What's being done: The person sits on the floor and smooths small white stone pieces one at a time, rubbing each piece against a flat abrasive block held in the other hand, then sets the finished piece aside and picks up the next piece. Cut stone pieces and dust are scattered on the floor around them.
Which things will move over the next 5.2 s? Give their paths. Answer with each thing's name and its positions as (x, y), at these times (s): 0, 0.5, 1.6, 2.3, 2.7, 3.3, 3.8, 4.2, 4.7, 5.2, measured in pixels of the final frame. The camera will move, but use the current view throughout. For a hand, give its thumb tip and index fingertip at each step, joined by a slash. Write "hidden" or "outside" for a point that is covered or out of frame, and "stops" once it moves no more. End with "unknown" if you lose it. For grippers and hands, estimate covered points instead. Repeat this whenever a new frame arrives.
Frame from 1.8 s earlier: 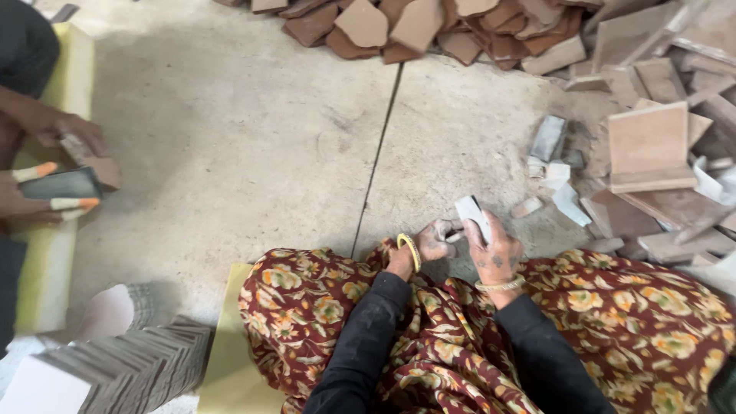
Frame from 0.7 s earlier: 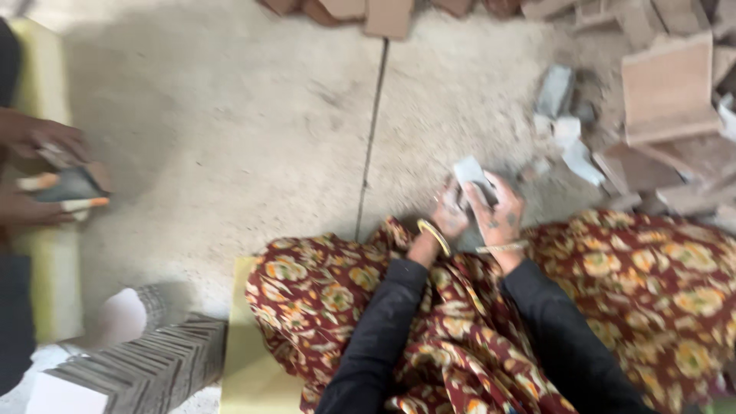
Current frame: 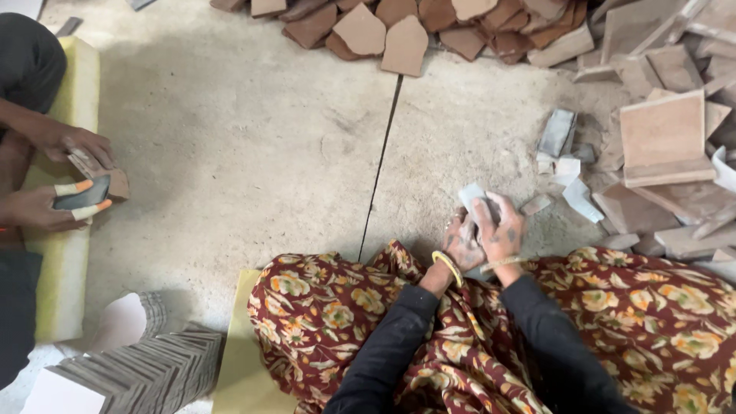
grey-white abrasive block: (477, 206) (469, 201) (484, 195) (455, 218) (454, 218) (457, 224) (468, 230) (462, 225) (462, 221) (452, 231)
small thin stone tile: (468, 230) (462, 225) (481, 231) (459, 244) (454, 244) (457, 256) (475, 260) (471, 251) (466, 247) (448, 261)
left hand: (493, 244)/(480, 212) (493, 230)/(494, 211) (482, 245)/(492, 214) (463, 258)/(464, 234) (458, 260)/(457, 235) (458, 267)/(459, 239) (481, 271)/(474, 240) (469, 265)/(462, 239) (463, 258)/(459, 234) (447, 270)/(448, 261)
right hand: (477, 204)/(485, 195) (473, 199)/(480, 191) (488, 188)/(492, 187) (461, 209)/(464, 210) (461, 210)/(461, 213) (469, 219)/(468, 216) (477, 222)/(482, 219) (470, 217)/(472, 217) (465, 213)/(468, 214) (459, 226)/(464, 218)

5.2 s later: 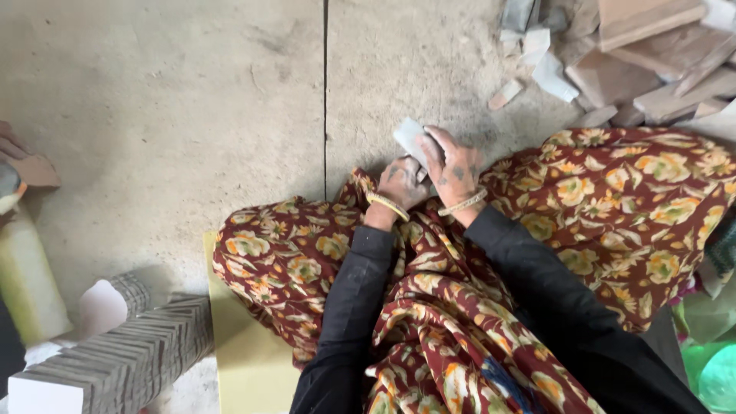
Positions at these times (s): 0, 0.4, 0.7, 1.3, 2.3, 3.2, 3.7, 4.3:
grey-white abrasive block: (416, 143) (413, 145) (440, 123) (416, 133) (425, 113) (412, 112) (483, 133) (448, 130)
small thin stone tile: (421, 175) (416, 178) (426, 161) (406, 157) (419, 145) (401, 154) (425, 136) (431, 143)
left hand: (421, 184)/(422, 175) (418, 184)/(418, 178) (429, 174)/(423, 165) (404, 168)/(406, 152) (423, 163)/(419, 149) (400, 167)/(408, 143) (425, 154)/(418, 136) (438, 150)/(437, 142)
right hand: (422, 135)/(428, 125) (419, 141)/(424, 129) (443, 125)/(447, 119) (417, 136)/(425, 122) (422, 117)/(435, 102) (411, 113)/(418, 95) (479, 134)/(483, 121) (445, 131)/(451, 117)

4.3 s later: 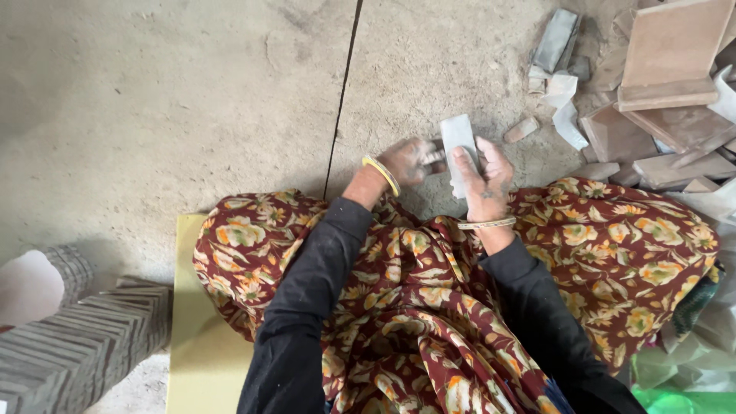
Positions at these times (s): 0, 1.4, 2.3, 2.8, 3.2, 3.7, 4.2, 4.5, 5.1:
grey-white abrasive block: (460, 151) (475, 148) (447, 139) (453, 144) (461, 149) (464, 145) (458, 138) (448, 148) (457, 142)
small thin stone tile: (434, 158) (431, 141) (422, 144) (427, 144) (432, 155) (435, 158) (437, 155) (425, 154) (432, 161)
left hand: (439, 167)/(439, 158) (429, 156)/(431, 129) (426, 157)/(421, 149) (431, 158)/(425, 136) (432, 174)/(425, 160) (433, 180)/(427, 166) (431, 177)/(428, 168) (431, 179)/(435, 167) (429, 173)/(426, 157)
right hand: (459, 152)/(465, 138) (480, 168)/(481, 136) (450, 154)/(444, 120) (445, 147)/(448, 124) (453, 134)/(452, 126) (460, 128)/(457, 127) (454, 121)/(463, 113) (451, 126)/(466, 109) (459, 119)/(483, 100)

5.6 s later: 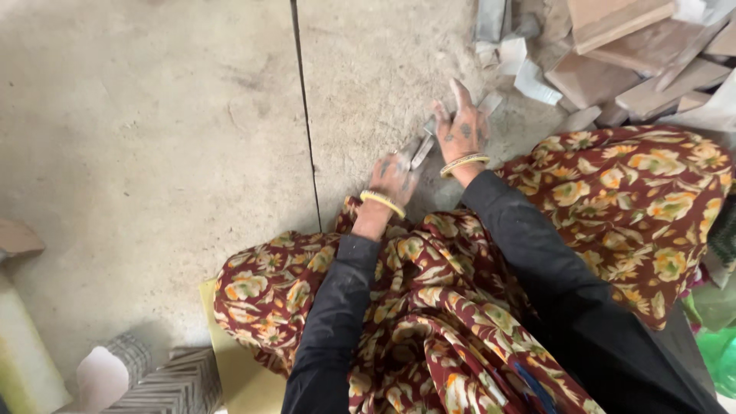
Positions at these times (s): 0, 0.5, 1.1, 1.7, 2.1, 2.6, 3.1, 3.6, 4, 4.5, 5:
grey-white abrasive block: (438, 122) (412, 156) (397, 149) (407, 147) (404, 144) (398, 155) (413, 141) (400, 167) (405, 159) (404, 141) (409, 149)
small thin stone tile: (422, 151) (393, 171) (391, 173) (402, 165) (400, 163) (392, 174) (409, 167) (398, 182) (405, 178) (401, 167) (405, 174)
left hand: (413, 175)/(414, 162) (408, 186)/(409, 174) (401, 185)/(388, 172) (411, 179)/(394, 162) (409, 178)/(395, 156) (405, 181)/(393, 167) (402, 198)/(401, 179) (407, 191)/(404, 185) (410, 187)/(406, 168) (411, 190)/(402, 168) (411, 171)/(408, 166)
right hand: (436, 109)/(456, 89) (403, 146)/(408, 126) (392, 132)/(393, 130) (401, 126)/(400, 127) (403, 128)/(402, 126) (402, 137)/(400, 128) (408, 126)/(411, 126) (395, 153)/(397, 155) (403, 142)/(402, 135) (401, 132)/(395, 112) (395, 138)/(404, 120)

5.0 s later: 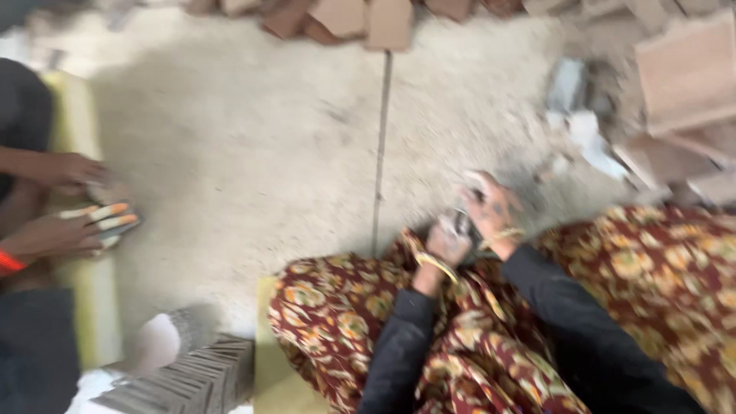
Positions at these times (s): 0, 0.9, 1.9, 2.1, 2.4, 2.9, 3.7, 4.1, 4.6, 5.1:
grey-white abrasive block: (469, 199) (467, 184) (497, 188) (473, 185) (472, 195) (475, 183) (478, 183) (475, 200) (492, 187) (495, 185)
small thin stone tile: (459, 222) (457, 210) (465, 213) (464, 220) (464, 224) (466, 216) (467, 215) (465, 222) (477, 206) (480, 199)
left hand: (465, 220)/(463, 215) (463, 226)/(462, 205) (466, 235)/(453, 231) (463, 241)/(462, 218) (467, 235)/(461, 205) (464, 236)/(461, 203) (461, 239)/(462, 208) (466, 228)/(463, 210) (474, 227)/(472, 198) (497, 206)/(479, 199)
right hand: (458, 187)/(468, 172) (463, 174)/(468, 155) (501, 173)/(506, 162) (467, 173)/(480, 159) (466, 177)/(467, 165) (475, 169)/(479, 155) (478, 175)/(480, 159) (484, 192)/(482, 171) (482, 174)/(495, 172) (482, 170)/(495, 166)

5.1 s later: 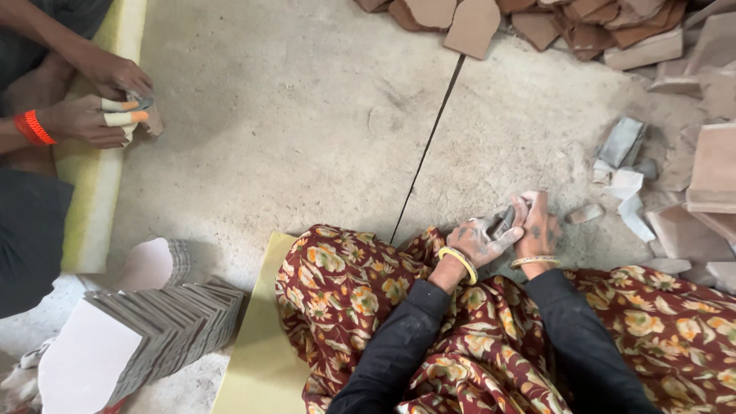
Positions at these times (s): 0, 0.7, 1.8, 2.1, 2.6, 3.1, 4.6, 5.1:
grey-white abrasive block: (521, 215) (510, 234) (535, 236) (505, 234) (499, 232) (503, 228) (494, 223) (500, 215)
small thin stone tile: (504, 223) (493, 217) (480, 211) (474, 218) (479, 217) (482, 221) (476, 220) (483, 229)
left hand: (521, 234)/(500, 223) (508, 225)/(495, 205) (484, 225)/(476, 216) (469, 232)/(471, 209) (469, 233)/(473, 222) (467, 242)/(479, 217) (481, 232)/(487, 224) (477, 250)/(482, 214)
right hand: (514, 197)/(526, 197) (524, 203)/(524, 207) (547, 211)/(552, 204) (506, 207)/(513, 202) (491, 245)/(502, 211) (502, 249)/(509, 214) (510, 247)/(503, 207) (519, 240)/(511, 201)

